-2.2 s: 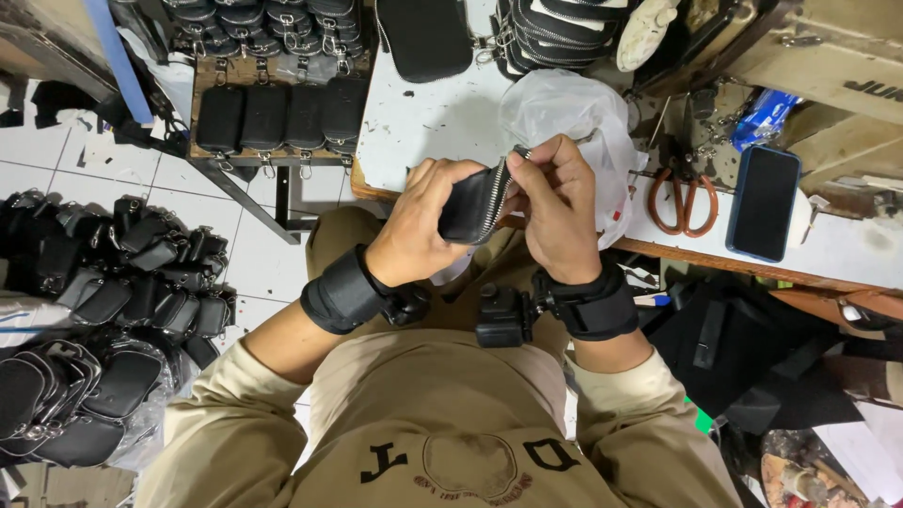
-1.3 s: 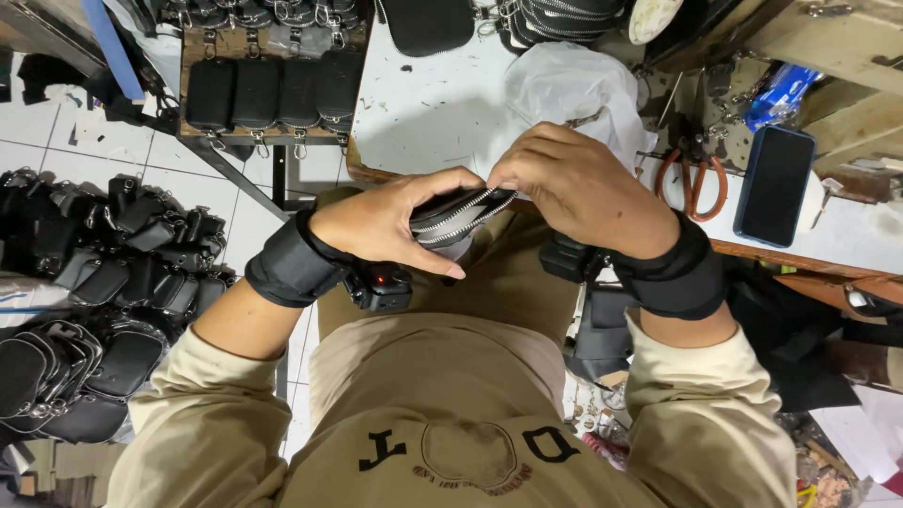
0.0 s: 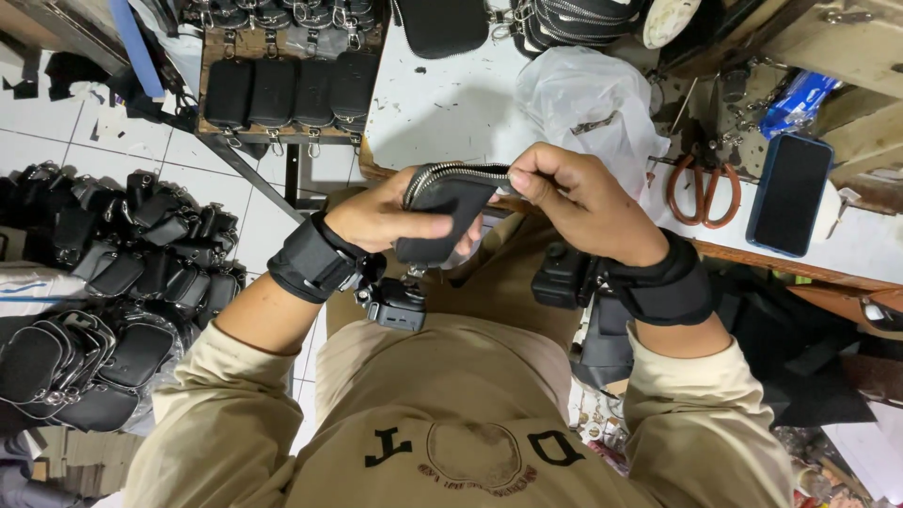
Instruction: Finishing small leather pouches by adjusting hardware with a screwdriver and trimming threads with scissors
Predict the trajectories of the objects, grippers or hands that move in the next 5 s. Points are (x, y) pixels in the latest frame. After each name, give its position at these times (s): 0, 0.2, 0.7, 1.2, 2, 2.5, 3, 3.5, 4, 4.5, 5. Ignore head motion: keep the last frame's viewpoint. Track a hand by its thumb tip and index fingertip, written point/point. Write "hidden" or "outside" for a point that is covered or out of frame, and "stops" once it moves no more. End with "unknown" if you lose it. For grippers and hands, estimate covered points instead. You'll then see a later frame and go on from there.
black leather zipper pouch: (446, 212) (440, 210) (424, 139) (415, 136) (432, 105) (417, 94) (416, 101) (428, 102) (430, 105) stops
orange-handled scissors: (710, 148) (710, 148) (710, 148) (710, 148) (710, 148) (707, 145) (715, 181) (566, 246) (532, 232) (545, 233) (537, 237)
left hand: (453, 237)/(481, 216) (446, 203)/(486, 204) (438, 90)/(442, 116) (412, 76)/(429, 100) (409, 98)/(419, 84) (388, 92)/(399, 76) (390, 99)/(404, 86) (401, 108)/(403, 85) (404, 114)/(403, 93) (409, 115)/(411, 103) (408, 117)/(402, 112)
right hand: (515, 174)/(518, 195) (512, 172)/(507, 168) (475, 187)/(473, 174) (472, 199)/(468, 203) (582, 184)/(582, 170) (676, 197)/(696, 170) (709, 206)/(731, 173) (569, 271)/(566, 229) (534, 261)/(536, 216) (546, 264)/(544, 219) (538, 264)/(544, 227)

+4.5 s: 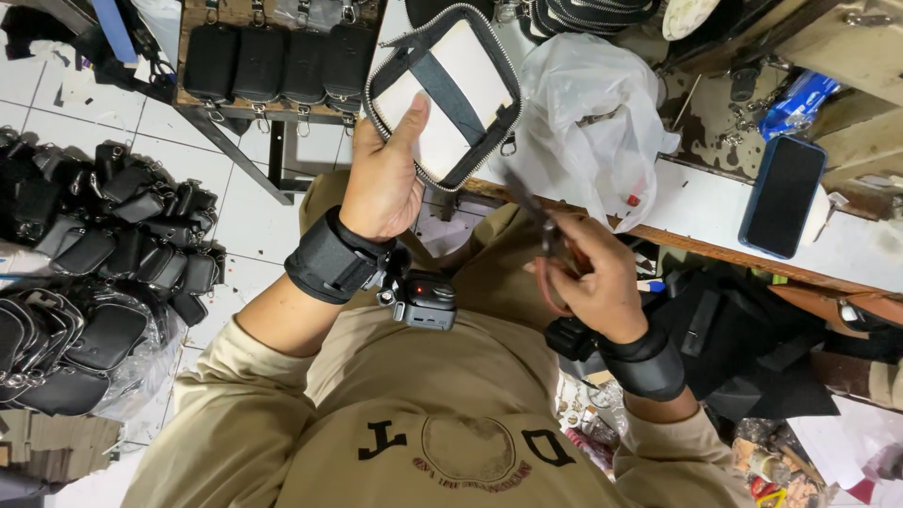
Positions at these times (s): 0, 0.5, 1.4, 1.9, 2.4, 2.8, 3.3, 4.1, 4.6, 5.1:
black leather zipper pouch: (444, 96) (441, 97) (446, 100) (445, 101) (443, 95) (444, 92) (442, 90) (450, 106) (482, 134) (497, 153)
orange-handled scissors: (550, 230) (543, 234) (537, 229) (534, 231) (540, 237) (537, 236) (536, 231) (633, 202) (614, 221) (577, 201)
left hand: (416, 101)/(418, 88) (414, 103)/(407, 98) (422, 110)/(417, 80) (420, 109)/(415, 82) (419, 104)/(416, 73) (420, 108)/(412, 72) (419, 108)/(416, 71) (423, 103)/(428, 81) (462, 125)/(468, 101) (478, 150)/(489, 124)
right hand: (547, 261)/(547, 216) (539, 261)/(548, 224) (529, 261)/(535, 221) (530, 262)/(535, 230) (535, 267)/(541, 229) (527, 268)/(534, 231) (521, 266)/(534, 228) (608, 233)/(625, 199) (597, 247)/(621, 215) (563, 228)/(584, 191)

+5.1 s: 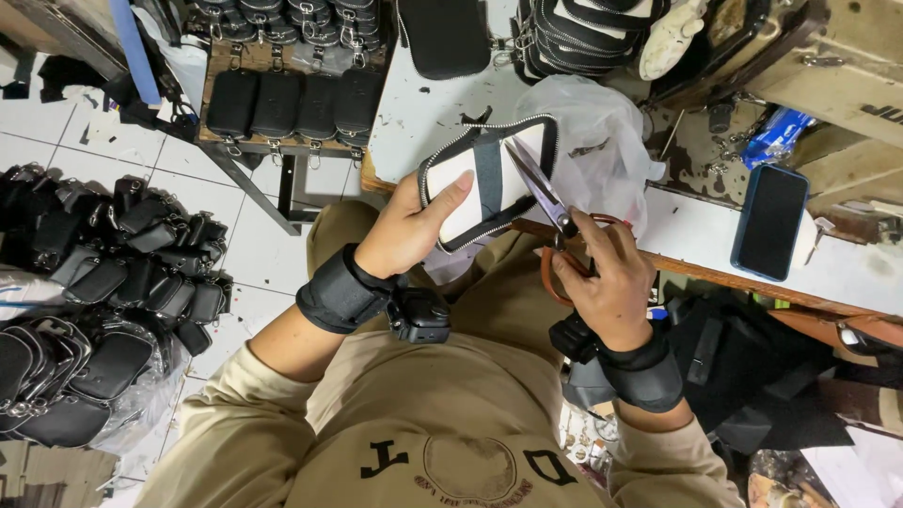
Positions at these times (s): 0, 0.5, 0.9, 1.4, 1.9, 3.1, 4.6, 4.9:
black leather zipper pouch: (488, 178) (492, 182) (491, 182) (494, 183) (502, 185) (496, 198) (487, 169) (498, 178)
orange-handled scissors: (562, 220) (560, 216) (557, 218) (594, 214) (582, 138) (570, 144) (614, 178) (574, 159)
left hand: (470, 175)/(480, 151) (473, 181)/(484, 157) (470, 183)/(483, 159) (474, 182)/(487, 160) (493, 206)/(506, 175) (489, 206)/(503, 183) (455, 204)/(483, 152) (481, 212)/(508, 172)
right hand: (555, 248)/(572, 212) (558, 245)/(572, 209) (557, 243)/(569, 209) (561, 241)/(594, 211) (529, 169)/(576, 134) (525, 175)/(562, 140) (571, 197)/(603, 173) (528, 187)/(565, 157)

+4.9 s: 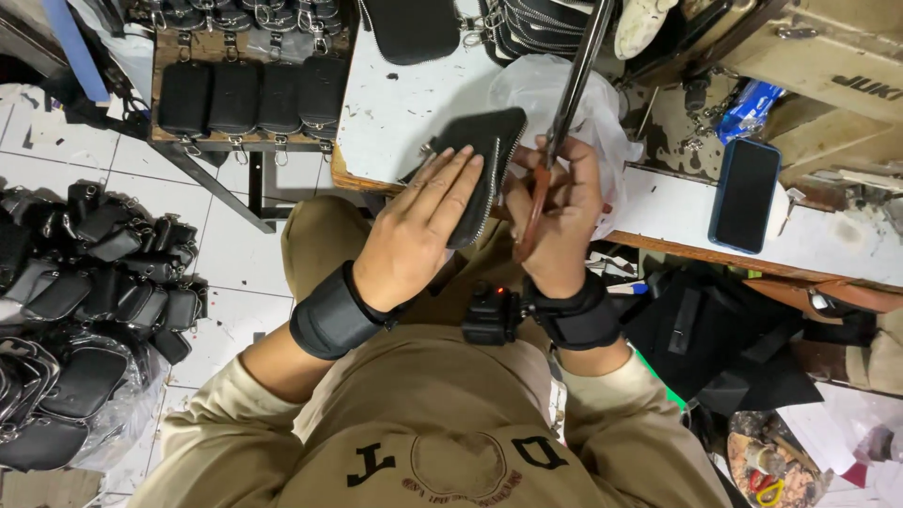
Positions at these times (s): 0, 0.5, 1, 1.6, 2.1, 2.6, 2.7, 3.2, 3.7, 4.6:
black leather zipper pouch: (476, 167) (464, 161) (453, 175) (446, 168) (459, 178) (468, 197) (467, 199) (469, 197) (470, 199) (477, 203)
orange-handled scissors: (553, 144) (560, 134) (577, 133) (553, 143) (544, 152) (549, 160) (546, 162) (549, 157) stops
left hand: (459, 204)/(485, 161) (455, 200)/(483, 163) (443, 186)/(464, 159) (421, 141)/(374, 117) (464, 157)/(463, 151) (450, 162)/(460, 169) (452, 163)/(458, 167) (463, 172)/(461, 161) (448, 164)/(457, 164) (453, 169)/(460, 172)
right hand: (507, 175)/(544, 141) (511, 164)/(546, 130) (531, 158)/(564, 129) (513, 169)/(542, 148) (505, 176)/(536, 155) (511, 182)/(539, 161) stops

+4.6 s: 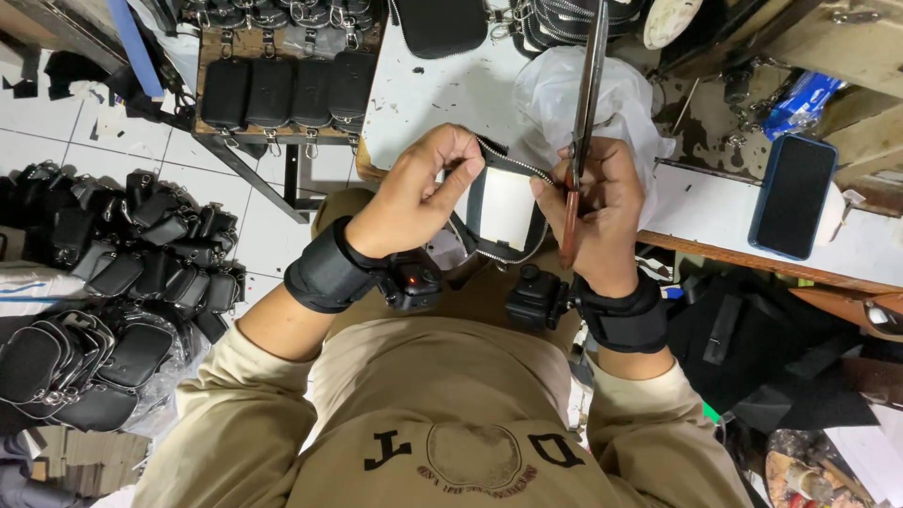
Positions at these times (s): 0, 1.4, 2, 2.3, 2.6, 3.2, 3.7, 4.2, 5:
black leather zipper pouch: (497, 198) (500, 198) (508, 201) (507, 191) (503, 194) (507, 210) (514, 202) (513, 205) (493, 174)
orange-handled scissors: (580, 152) (587, 162) (591, 166) (606, 166) (589, 185) (585, 191) (613, 176) (591, 195) (567, 194)
left hand: (473, 163)/(479, 166) (484, 161)/(481, 161) (490, 171)/(490, 172) (474, 185)/(475, 180) (502, 181)/(503, 166) (488, 183)/(493, 179) (489, 190)/(495, 176) (499, 181)/(502, 177) (510, 258)/(497, 121)
right hand: (537, 178)/(566, 152) (543, 181)/(574, 158) (548, 185)/(578, 162) (558, 183)/(587, 165) (549, 190)/(579, 168) (544, 194)/(576, 174) (564, 187)/(599, 167) (551, 194)/(584, 178) (533, 185)/(568, 175)

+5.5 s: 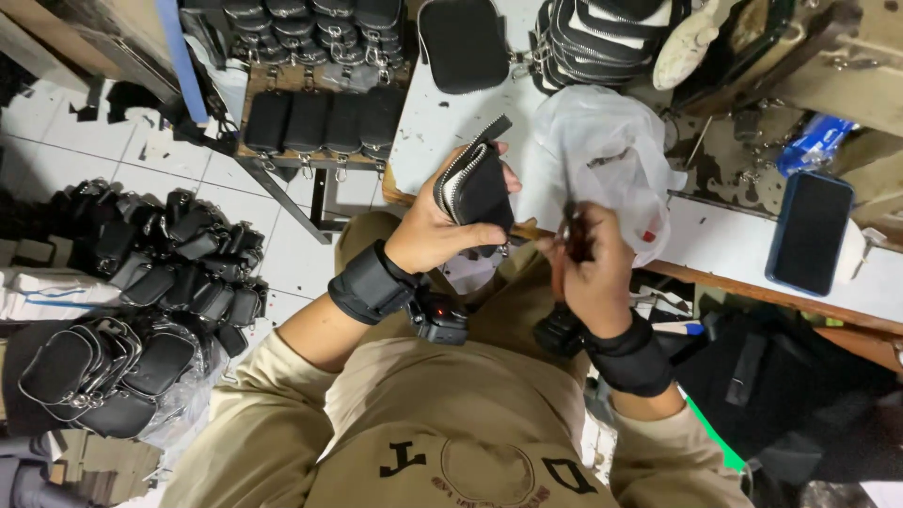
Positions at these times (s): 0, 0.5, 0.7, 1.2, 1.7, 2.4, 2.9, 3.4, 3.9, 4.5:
black leather zipper pouch: (476, 189) (482, 194) (484, 195) (482, 195) (454, 167) (475, 210) (488, 258) (482, 242) (480, 234) (469, 203)
orange-handled scissors: (571, 226) (547, 228) (548, 228) (549, 223) (702, 249) (697, 209) (701, 196) stops
left hand: (511, 243)/(502, 148) (506, 235)/(498, 146) (506, 234)/(501, 148) (513, 237)/(504, 152) (494, 217)/(469, 131) (499, 263)/(493, 176) (494, 320)/(500, 234) (500, 302)/(504, 215) (461, 185)/(472, 199) (507, 270)/(482, 157)
right hand: (531, 237)/(568, 216) (516, 245)/(551, 218) (514, 246)/(547, 220) (520, 240)/(554, 216) (672, 258)/(701, 251) (683, 218)/(690, 202) (516, 249)/(505, 235) (509, 224)/(527, 233) (529, 214)/(510, 200) (486, 229)/(481, 197)

